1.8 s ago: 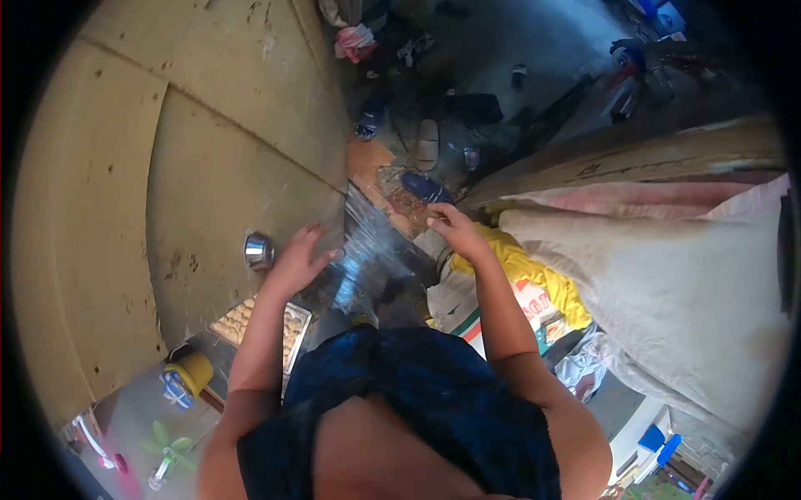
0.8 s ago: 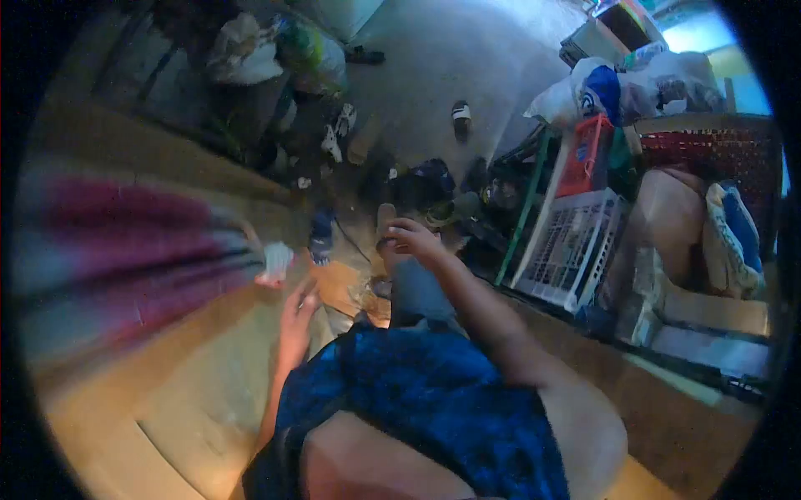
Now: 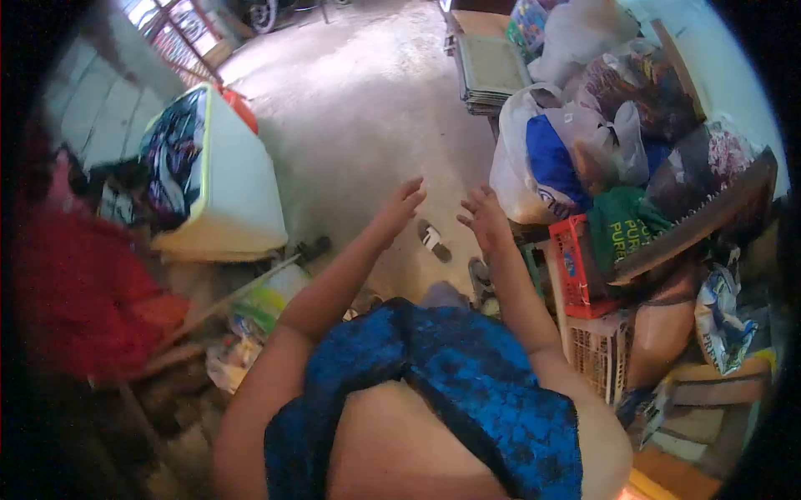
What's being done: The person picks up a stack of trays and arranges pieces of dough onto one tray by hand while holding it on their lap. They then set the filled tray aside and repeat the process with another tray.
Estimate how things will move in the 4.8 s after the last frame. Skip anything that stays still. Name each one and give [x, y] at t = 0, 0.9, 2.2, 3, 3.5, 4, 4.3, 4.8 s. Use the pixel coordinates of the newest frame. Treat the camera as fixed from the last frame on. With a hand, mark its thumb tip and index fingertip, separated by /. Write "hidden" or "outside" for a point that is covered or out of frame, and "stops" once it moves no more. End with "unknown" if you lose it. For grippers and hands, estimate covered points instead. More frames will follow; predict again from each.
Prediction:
stack of metal baking trays: [492, 67] [492, 67] [481, 71] [467, 58] [426, 125] [430, 305] [437, 411] outside
left hand: [424, 191]/[421, 180] [439, 31]/[444, 43] [480, 49]/[467, 55] [462, 24]/[463, 33] [479, 82]/[471, 97] [520, 271]/[504, 267] [527, 365]/[510, 361] [570, 432]/[558, 433]
right hand: [478, 193]/[479, 184] [479, 57]/[484, 67] [491, 103]/[479, 117] [470, 84]/[461, 100] [363, 178]/[368, 187] [313, 312]/[327, 309] [327, 431]/[333, 421] outside

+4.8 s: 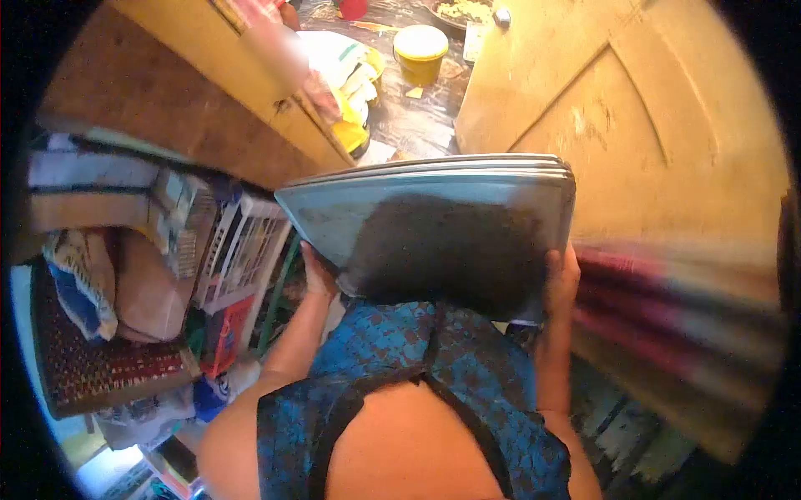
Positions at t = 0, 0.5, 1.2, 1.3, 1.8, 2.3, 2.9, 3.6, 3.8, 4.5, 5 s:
stack of metal baking trays: [438, 235] [455, 86] [429, 6] outside outside outside outside outside outside outside outside
left hand: [300, 239]/[322, 224] [367, 132]/[380, 126] [355, 30]/[365, 29] [347, 18]/[357, 18] [339, 7]/[346, 8] outside outside outside outside outside outside
right hand: [551, 248]/[547, 241] [523, 45]/[536, 47] outside outside outside outside outside outside outside outside outside

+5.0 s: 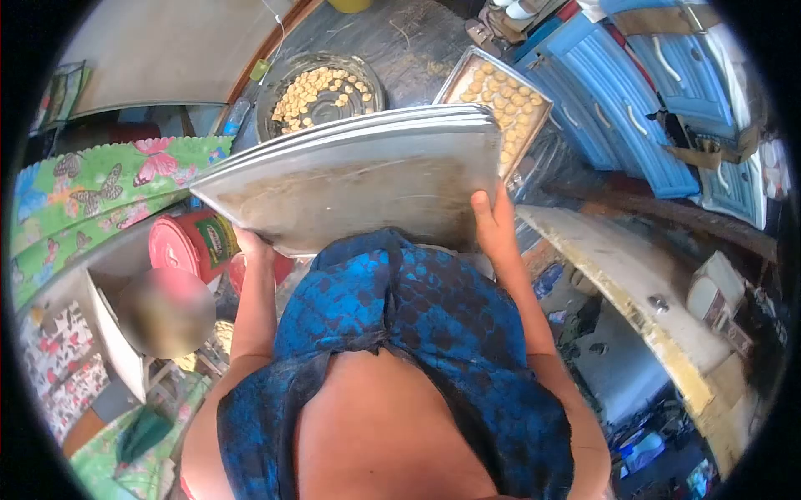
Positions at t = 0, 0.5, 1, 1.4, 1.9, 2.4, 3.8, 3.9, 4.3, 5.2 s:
stack of metal baking trays: [369, 181] [437, 143] [431, 33] [441, 17] [478, 31] [466, 30] [450, 17] stops
single metal baking tray: hidden hidden hidden hidden hidden hidden [502, 134] [491, 147] [474, 150] [483, 135]
left hand: [235, 211]/[249, 196] [301, 123]/[322, 120] [352, 38]/[368, 40] [376, 32]/[393, 31] [437, 25]/[442, 33] [432, 79]/[428, 83] [446, 130]/[459, 122] [441, 138]/[452, 132] [438, 130]/[442, 126] [446, 123]/[440, 103]
right hand: [476, 193]/[479, 177] [551, 141]/[555, 115] outside outside outside outside [519, 211]/[531, 198] [515, 228]/[525, 212] [503, 215]/[512, 208] [498, 197]/[511, 195]

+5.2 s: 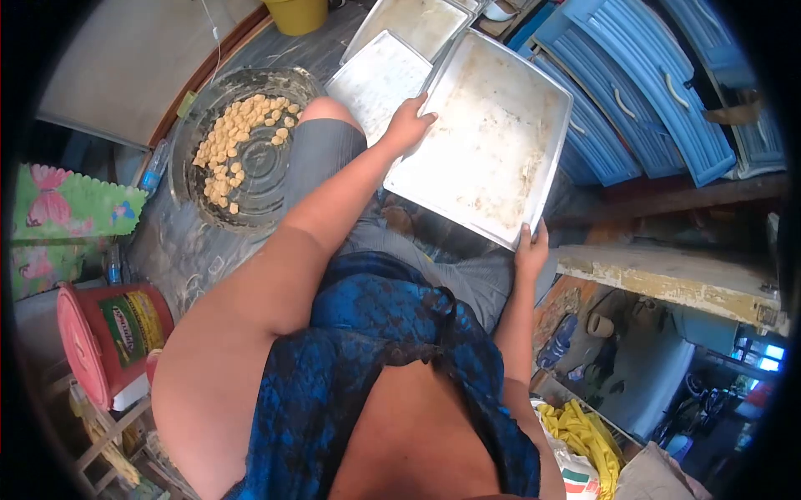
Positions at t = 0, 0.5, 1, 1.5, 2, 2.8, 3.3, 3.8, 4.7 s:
single metal baking tray: [486, 137] [480, 140] [481, 134] [496, 70] stops
round black dough basin: [248, 147] [248, 147] [248, 147] [252, 155] [269, 165] [273, 176] [274, 175] [271, 173] [268, 163]
left hand: [437, 116]/[423, 93] [459, 84]/[444, 57] [470, 119]/[461, 90] [312, 91]/[304, 86] [302, 230]/[302, 224] [236, 132]/[222, 135] [251, 140]/[231, 140] [266, 156]/[254, 151] [266, 119]/[248, 127]
right hand: [523, 225]/[538, 220] [576, 190]/[605, 183] [488, 127]/[518, 114] [356, 47]/[387, 20] [267, 135]/[274, 118] [276, 122]/[275, 114] [279, 117]/[277, 111] [278, 117]/[276, 111] [275, 113]/[270, 107]

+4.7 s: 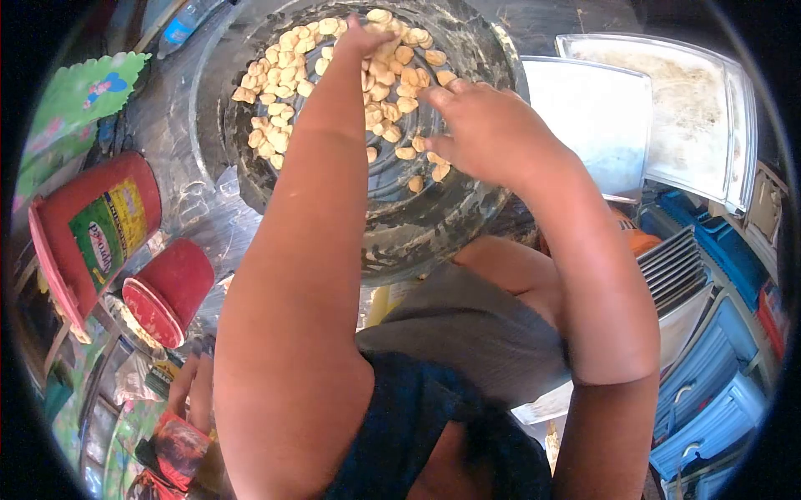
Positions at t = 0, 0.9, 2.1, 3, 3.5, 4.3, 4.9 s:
round black dough basin: [365, 131] [357, 135] [354, 135] [350, 107] stops
handful of dough pieces: hidden [403, 185] [392, 190] [325, 319] [608, 453] [592, 398] [587, 386]
left hand: [401, 35]/[363, 19] [408, 120]/[396, 98] [401, 182]/[396, 155] [330, 236]/[352, 210] [603, 444]/[639, 406] [600, 389]/[619, 373] [617, 352]/[631, 339]
right hand: [440, 139]/[436, 99] [445, 138]/[443, 91] [451, 126]/[452, 79] [433, 369]/[475, 309] [618, 444]/[633, 402] [608, 391]/[626, 379] [612, 371]/[625, 356]

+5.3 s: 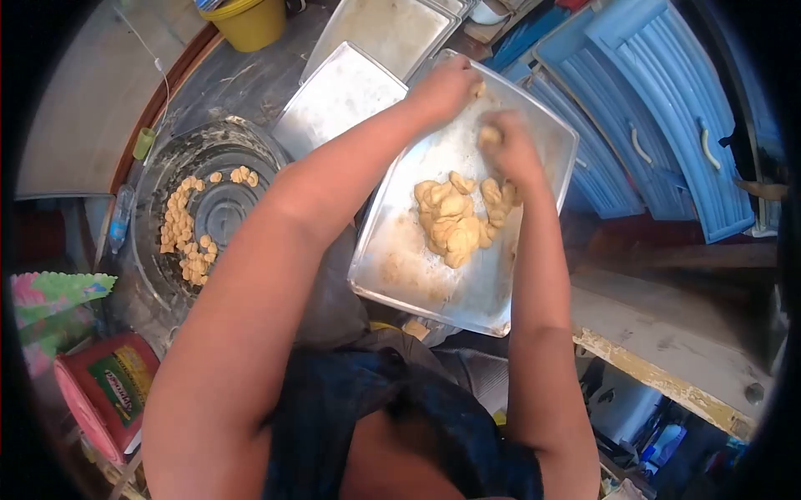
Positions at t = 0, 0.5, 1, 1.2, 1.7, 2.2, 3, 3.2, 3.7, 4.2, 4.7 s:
small dough piece: [478, 89] [478, 83] [501, 91] stops
small dough piece: [489, 135] [497, 88] [521, 105] [520, 104] [520, 104] [520, 104] [520, 104] [520, 104] [520, 104] [520, 104] hidden
small dough piece: hidden [507, 192] [519, 146] [528, 142] [548, 133] [548, 129] [542, 127] [539, 119] [538, 115] [537, 114] [544, 113]
small dough piece: hidden hidden [531, 168] [531, 168] [531, 168] [531, 168] [531, 168] [531, 168] [543, 159] [550, 143] [558, 127]
small dough piece: [491, 191] [490, 191] [497, 150] [499, 158] hidden hidden [499, 135] [495, 131] [493, 134] [486, 111] [479, 106]
left hand: [470, 94]/[475, 80] [467, 90]/[482, 75] [480, 101]/[496, 89] [492, 113]/[500, 107] [496, 144]/[503, 140] [502, 139]/[514, 130] [492, 139]/[504, 126] [485, 123]/[494, 113] [485, 132]/[492, 123] [479, 104]/[482, 97] [469, 91]/[468, 84]
right hand: [487, 139]/[484, 119] [497, 182]/[495, 152] [522, 115]/[535, 101] [509, 160]/[518, 142] [541, 130]/[554, 119] [541, 139]/[556, 128] [539, 143]/[549, 124] [534, 124]/[542, 112] [529, 168]/[536, 148] [518, 115]/[534, 93] [496, 116]/[504, 99]

